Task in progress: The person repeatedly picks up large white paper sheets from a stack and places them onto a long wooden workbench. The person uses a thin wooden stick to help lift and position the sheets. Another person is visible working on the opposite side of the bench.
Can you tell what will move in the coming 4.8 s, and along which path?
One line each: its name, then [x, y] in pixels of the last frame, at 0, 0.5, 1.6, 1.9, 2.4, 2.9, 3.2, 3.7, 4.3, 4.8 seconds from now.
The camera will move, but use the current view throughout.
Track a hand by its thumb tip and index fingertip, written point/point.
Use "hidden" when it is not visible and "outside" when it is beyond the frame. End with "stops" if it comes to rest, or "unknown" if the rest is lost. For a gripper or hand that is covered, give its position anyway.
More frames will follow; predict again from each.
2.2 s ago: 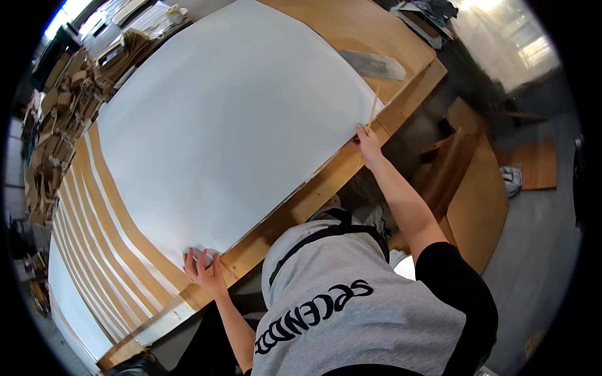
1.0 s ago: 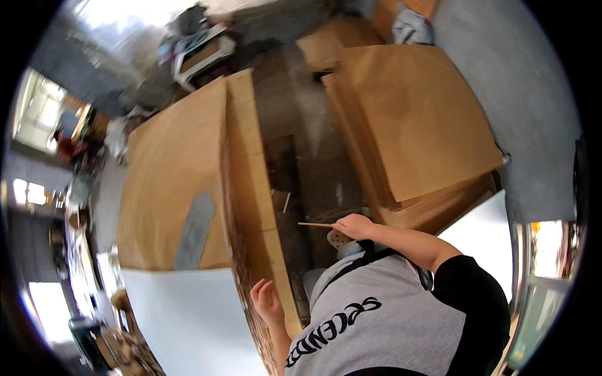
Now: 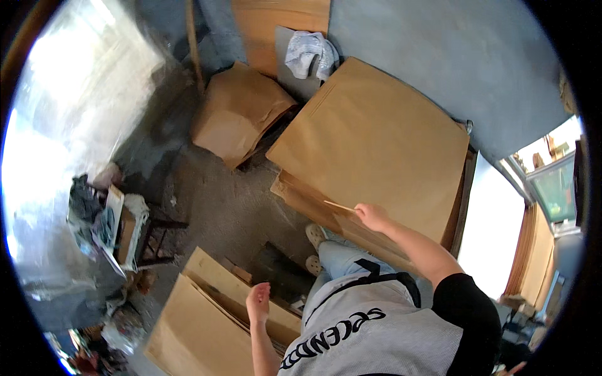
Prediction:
thin wooden stick: [343, 207] [314, 121] [347, 144] [336, 143] [335, 164] [355, 184] [374, 227] [373, 243] [390, 257] [448, 285]
bunch of brown paper sheets: [376, 150] [376, 150] [381, 147] [371, 140] [371, 142] [368, 155] [362, 163] [375, 173] [381, 169] [378, 167]
left hand: [267, 289]/[268, 286] [242, 252]/[244, 250] [235, 153]/[238, 156] [256, 141]/[258, 146] [298, 134]/[300, 135] [304, 137]/[306, 141] [286, 169]/[296, 173] [315, 190]/[316, 196] [306, 193]/[307, 199] [299, 190]/[297, 197]
right hand: [357, 210]/[356, 210] [322, 126]/[315, 123] [338, 148]/[337, 140] [334, 149]/[334, 142] [339, 174]/[340, 168] [355, 186]/[357, 186] [370, 231]/[366, 235] [363, 244]/[356, 248] [381, 254]/[373, 256] [441, 281]/[440, 284]

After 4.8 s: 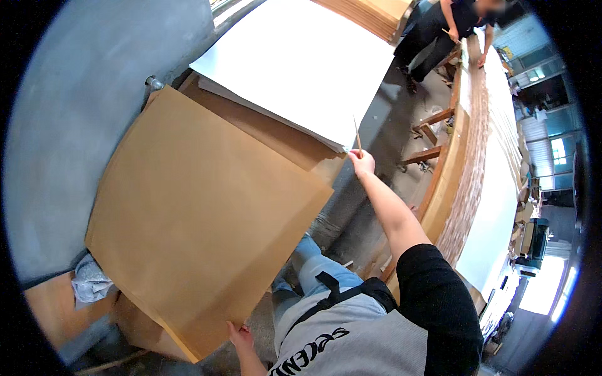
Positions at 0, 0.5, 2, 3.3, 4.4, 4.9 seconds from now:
thin wooden stick: [358, 143] [359, 122] [229, 358] [340, 195] [349, 191] [350, 181]
bunch of brown paper sheets: [198, 216] [198, 217] [124, 164] [183, 322] [182, 308] [166, 317]
large white paper sheet: [296, 66] [294, 60] [184, 267] [188, 256] [200, 253] [202, 250]
left hand: [227, 322]/[234, 319] [231, 321]/[237, 319] [239, 313]/[243, 307] [255, 322]/[255, 318] [230, 327]/[236, 325] [231, 325]/[237, 322]
right hand: [350, 154]/[353, 154] [354, 126]/[357, 129] [239, 340]/[234, 337] [320, 182]/[319, 176] [333, 178]/[332, 178] [338, 184]/[340, 187]

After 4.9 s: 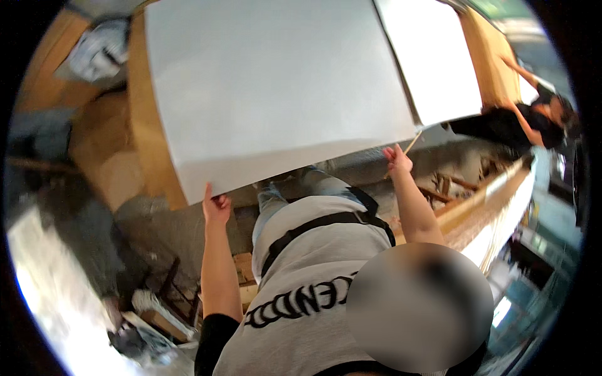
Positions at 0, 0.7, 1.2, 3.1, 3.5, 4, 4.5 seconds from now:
thin wooden stick: [406, 150] [363, 141] [366, 151] hidden [403, 294] [397, 280] [401, 279]
bunch of brown paper sheets: [150, 127] [142, 120] [152, 106] [509, 263] [468, 272] [468, 260] [468, 259]
large white paper sheet: [277, 85] [262, 84] [259, 89] [441, 316] [410, 291] [405, 282] [405, 281]
left hand: [208, 184]/[215, 186] [204, 189]/[214, 193] [196, 201]/[205, 204] [519, 275]/[516, 275] [471, 250]/[464, 249] [467, 238]/[461, 240] [466, 236]/[460, 240]
right hand: [397, 145]/[395, 149] [359, 152]/[354, 160] [358, 152]/[357, 165] [422, 365]/[412, 367] [407, 296]/[402, 292] [401, 283]/[395, 281] [404, 280]/[398, 279]

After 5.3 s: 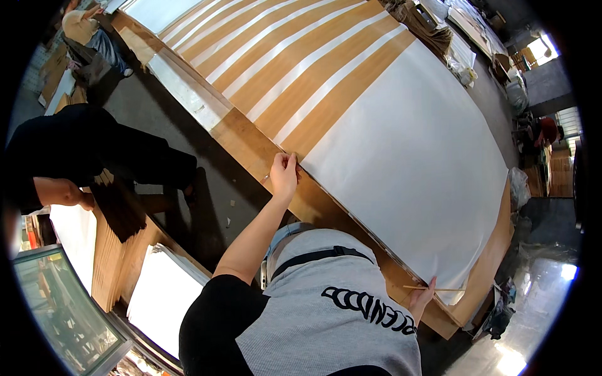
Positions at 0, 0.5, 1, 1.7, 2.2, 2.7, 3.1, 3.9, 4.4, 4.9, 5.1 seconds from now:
thin wooden stick: [434, 289] [429, 290] [431, 289] [435, 295] [437, 292] [421, 306] [462, 288] [392, 322] [396, 310] [368, 353] [362, 362]
bunch of brown paper sheets: [345, 96] [344, 94] [342, 86] [349, 71] [355, 66] [355, 66] [355, 66] [355, 66] hidden hidden hidden
large white paper sheet: [414, 164] [413, 169] [409, 181] [424, 182] [435, 194] [468, 229] [477, 240] [477, 240] [477, 240] [477, 240] hidden
flat gray metal blade: [462, 290] [462, 290] [462, 290] [462, 290] [462, 290] [462, 290] [460, 286] [416, 316] [415, 287] [415, 287] hidden
left hand: [294, 154]/[294, 160] [292, 154]/[288, 158] [337, 202]/[342, 199] [331, 198]/[336, 197] [328, 196]/[333, 194] [329, 196]/[331, 195] [344, 209]/[351, 204] [396, 212]/[399, 212] [416, 287]/[416, 294] [421, 331]/[419, 335] [416, 355]/[414, 357]
right hand: [437, 277]/[433, 272] [435, 279]/[433, 274] [431, 278]/[428, 273] [430, 285]/[424, 283] [428, 298]/[419, 299] [417, 318]/[413, 319] [445, 295]/[456, 296] [397, 319]/[393, 319] [394, 309]/[390, 305] [364, 354]/[360, 350] [356, 363]/[355, 359]

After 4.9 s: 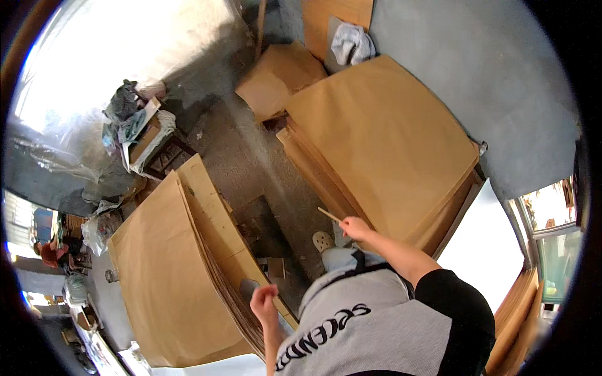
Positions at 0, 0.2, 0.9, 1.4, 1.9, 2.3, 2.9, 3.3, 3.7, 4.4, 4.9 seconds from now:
thin wooden stick: [332, 216] [341, 194] [356, 110] [377, 111] [367, 103] [360, 106] [363, 98] [368, 109] [366, 107] [355, 90] [360, 106]
bunch of brown paper sheets: [386, 150] [386, 150] [386, 150] [389, 140] [392, 136] [388, 140] [394, 144] [387, 145] [385, 145] [387, 152] [378, 154]
left hand: [270, 291]/[274, 288] [274, 234]/[276, 228] [305, 108]/[308, 108] [290, 108]/[292, 110] [286, 108]/[287, 109] [284, 108]/[286, 108] [287, 109]/[288, 110] [295, 101]/[296, 103] [320, 98]/[321, 98] [319, 109]/[317, 115] [318, 104]/[318, 111]
right hand: [341, 224]/[343, 228] [351, 201]/[351, 207] [362, 118]/[360, 113] [376, 113]/[373, 110] [367, 103]/[363, 102] [365, 110]/[359, 106] [366, 105]/[363, 99] [368, 113]/[365, 108] [365, 111]/[364, 105] [356, 99]/[356, 93] [360, 113]/[361, 110]

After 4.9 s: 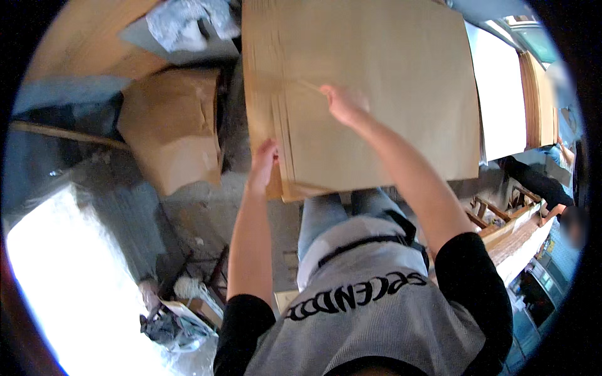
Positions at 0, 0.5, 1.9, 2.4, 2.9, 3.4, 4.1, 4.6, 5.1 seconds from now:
thin wooden stick: [318, 89] [397, 181] [439, 166] [443, 166] [474, 179] [480, 167] [480, 158] [496, 162] [414, 118]
bunch of brown paper sheets: [362, 94] [381, 112] [381, 86] [389, 105] [375, 91] [363, 90] [367, 90] [374, 89] [341, 81]
large white paper sheet: [497, 89] [497, 89] [497, 89] [497, 89] [497, 89] [497, 89] [496, 107] [502, 101] [482, 120]
left hand: [276, 142]/[280, 143] [344, 185]/[348, 179] [331, 184]/[328, 183] [328, 180]/[331, 184] [318, 181]/[321, 187] [308, 185]/[307, 189] [316, 185]/[315, 190] [325, 185]/[325, 189] [345, 188]/[345, 189]
right hand: [331, 99]/[324, 91] [400, 199]/[399, 197] [439, 169]/[437, 172] [437, 166]/[437, 176] [470, 173]/[467, 174] [477, 165]/[476, 168] [478, 162]/[477, 163] [492, 157]/[489, 160] [422, 139]/[417, 122]

